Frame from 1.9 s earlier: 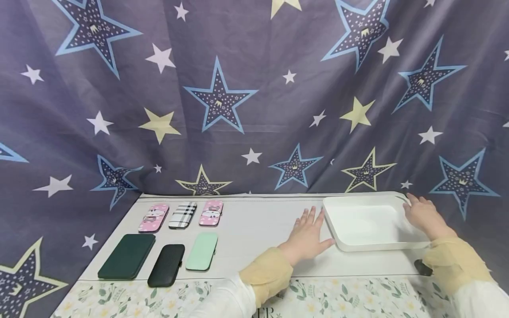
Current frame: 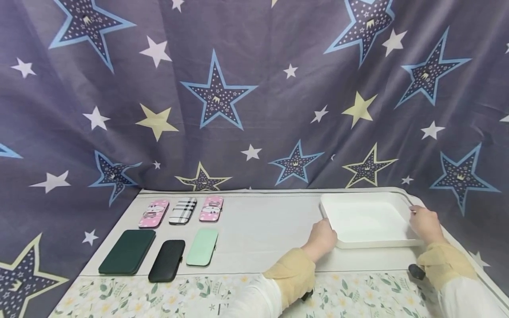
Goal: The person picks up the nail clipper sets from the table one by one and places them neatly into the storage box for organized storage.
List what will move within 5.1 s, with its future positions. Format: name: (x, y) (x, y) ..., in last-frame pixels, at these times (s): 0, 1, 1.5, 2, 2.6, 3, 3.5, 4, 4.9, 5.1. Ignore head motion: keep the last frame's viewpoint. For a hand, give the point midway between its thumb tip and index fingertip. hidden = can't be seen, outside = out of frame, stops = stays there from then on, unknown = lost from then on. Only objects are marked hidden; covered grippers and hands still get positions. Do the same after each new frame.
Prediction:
white rectangular storage tray: (371, 219) (350, 222) (339, 225) (328, 229) (311, 235) (300, 238) (292, 242) (286, 246) (284, 249) (284, 249)
left hand: (323, 225) (301, 232) (289, 234) (275, 237) (256, 242) (243, 246) (233, 250) (226, 253) (223, 256) (223, 257)
right hand: (402, 210) (381, 214) (369, 216) (358, 218) (342, 223) (332, 226) (325, 231) (320, 237) (318, 234) (315, 228)

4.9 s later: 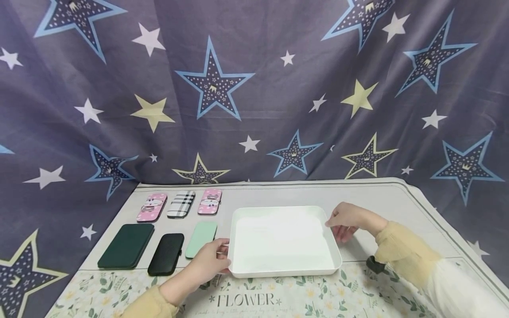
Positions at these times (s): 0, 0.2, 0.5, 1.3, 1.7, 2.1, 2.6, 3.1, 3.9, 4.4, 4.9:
mint green nail clipper case: (200, 238) (200, 238) (200, 238) (200, 238) (200, 238) (200, 238) (200, 238) (201, 240) (202, 240) (202, 231) (220, 216)
left hand: (222, 250) (222, 250) (222, 250) (206, 220) (199, 221) (200, 223) (200, 225) (198, 222) (194, 222) (194, 216) (208, 200)
right hand: (317, 226) (314, 220) (312, 214) (316, 212) stops

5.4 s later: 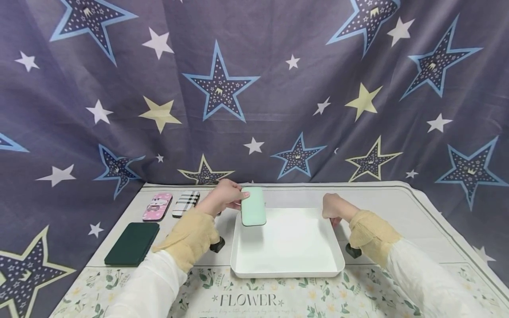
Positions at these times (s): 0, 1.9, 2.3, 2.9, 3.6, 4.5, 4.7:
mint green nail clipper case: (253, 206) (317, 232) stops
left hand: (239, 193) (299, 219) (299, 219) (297, 221) (299, 221) (282, 204) (266, 208)

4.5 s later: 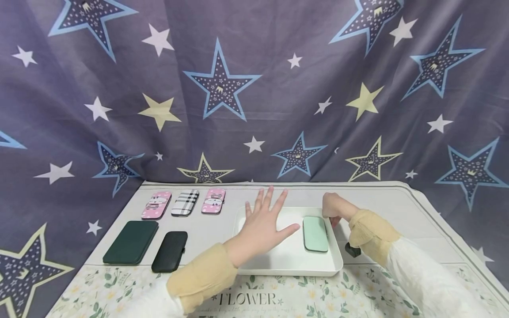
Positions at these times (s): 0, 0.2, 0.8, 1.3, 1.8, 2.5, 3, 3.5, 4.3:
left hand: (283, 204) (266, 208) (209, 214) (183, 229) (176, 236) (166, 236) (162, 240) (163, 238) (167, 237)

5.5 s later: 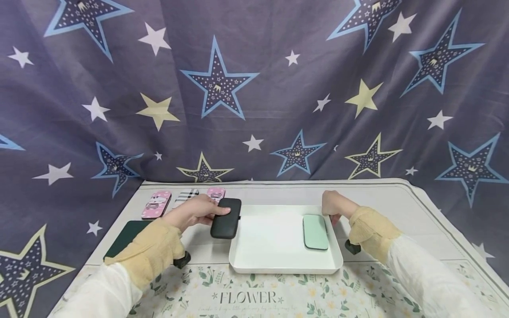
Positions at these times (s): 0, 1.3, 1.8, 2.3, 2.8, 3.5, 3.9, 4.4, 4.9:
black nail clipper case: (226, 218) (289, 224) (292, 228) stops
left hand: (218, 210) (276, 213) (279, 218) (278, 222) (276, 221) (277, 218) (276, 220) (277, 215) (245, 208)

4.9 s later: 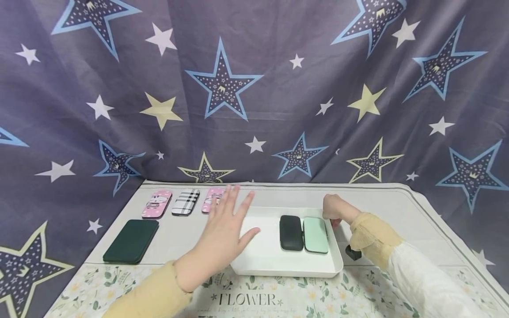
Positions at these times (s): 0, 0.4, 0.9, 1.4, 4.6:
left hand: (247, 209) (188, 198) (133, 202) (117, 212) (119, 235)

